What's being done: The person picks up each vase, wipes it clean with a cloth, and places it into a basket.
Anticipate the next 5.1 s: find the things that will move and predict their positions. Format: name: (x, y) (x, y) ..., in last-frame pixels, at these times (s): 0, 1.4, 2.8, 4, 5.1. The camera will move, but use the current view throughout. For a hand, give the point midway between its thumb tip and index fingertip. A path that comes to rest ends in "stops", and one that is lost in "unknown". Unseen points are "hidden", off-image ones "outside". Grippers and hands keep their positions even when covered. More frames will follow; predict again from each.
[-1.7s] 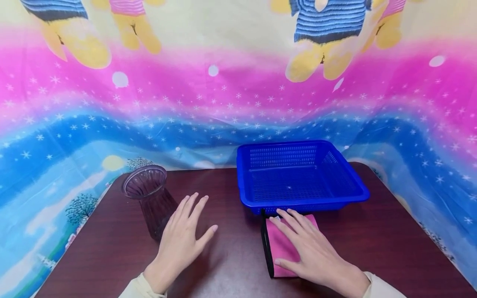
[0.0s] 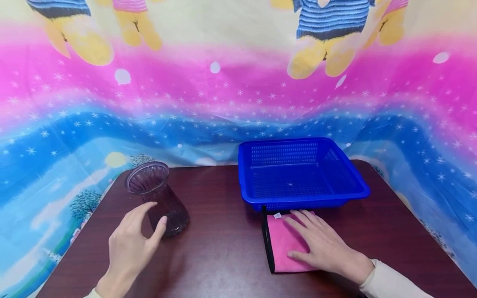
pink cloth with black trim: (292, 242) (292, 242) (293, 241) (288, 242) (268, 244)
left hand: (161, 211) (152, 192) (160, 195) stops
right hand: (288, 236) (294, 238) (291, 237) (287, 236) (267, 239)

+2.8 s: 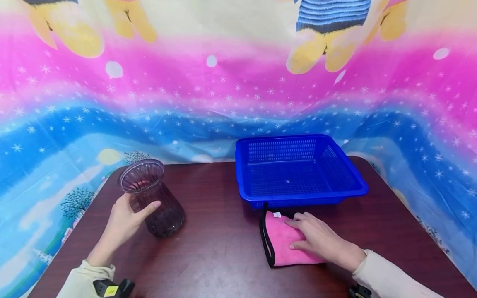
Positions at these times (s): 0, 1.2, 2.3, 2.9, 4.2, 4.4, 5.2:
pink cloth with black trim: (291, 239) (287, 241) (266, 244) (251, 243) (220, 227) (215, 224) (198, 211)
right hand: (289, 235) (285, 234) (265, 237) (252, 237) (225, 222) (220, 219) (203, 205)

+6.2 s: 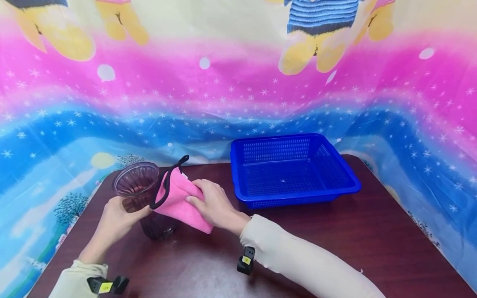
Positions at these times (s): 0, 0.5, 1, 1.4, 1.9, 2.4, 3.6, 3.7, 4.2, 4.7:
pink cloth with black trim: (180, 200) (179, 199) (179, 203) (181, 204) (184, 206) (189, 214) (195, 221) (195, 221) (192, 221) (186, 217)
right hand: (189, 192) (187, 191) (186, 195) (187, 197) (189, 201) (194, 210) (199, 219) (198, 218) (195, 216) (189, 209)

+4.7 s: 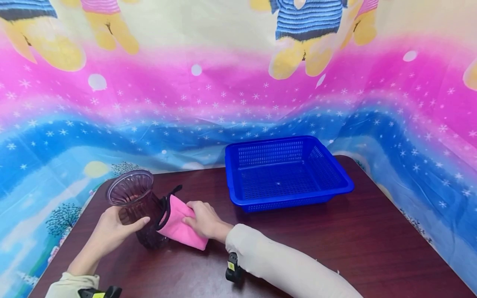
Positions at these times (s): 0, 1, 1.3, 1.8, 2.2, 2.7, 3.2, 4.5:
pink cloth with black trim: (182, 223) (169, 212) (169, 213) (172, 217) (176, 221) (183, 227) (186, 229) (180, 224)
right hand: (185, 214) (173, 205) (173, 205) (175, 208) (181, 215) (186, 221) (189, 223) (184, 218)

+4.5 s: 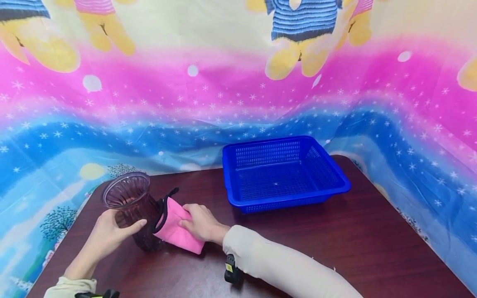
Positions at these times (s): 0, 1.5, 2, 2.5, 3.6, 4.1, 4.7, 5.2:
pink cloth with black trim: (177, 226) (166, 215) (166, 217) (170, 222) (182, 231) (182, 231) (180, 228) (173, 224)
right hand: (181, 219) (169, 207) (170, 209) (175, 213) (186, 225) (187, 226) (184, 221) (176, 217)

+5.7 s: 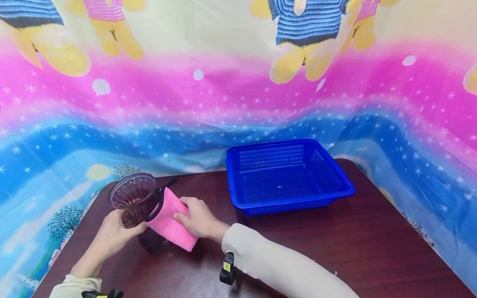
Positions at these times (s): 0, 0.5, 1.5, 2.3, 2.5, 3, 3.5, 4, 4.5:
pink cloth with black trim: (171, 219) (167, 216) (175, 224) (184, 232) (184, 233) (185, 233) (183, 233) (178, 229) (174, 224)
right hand: (175, 212) (172, 208) (179, 216) (188, 227) (189, 229) (189, 229) (186, 224) (182, 221) (179, 218)

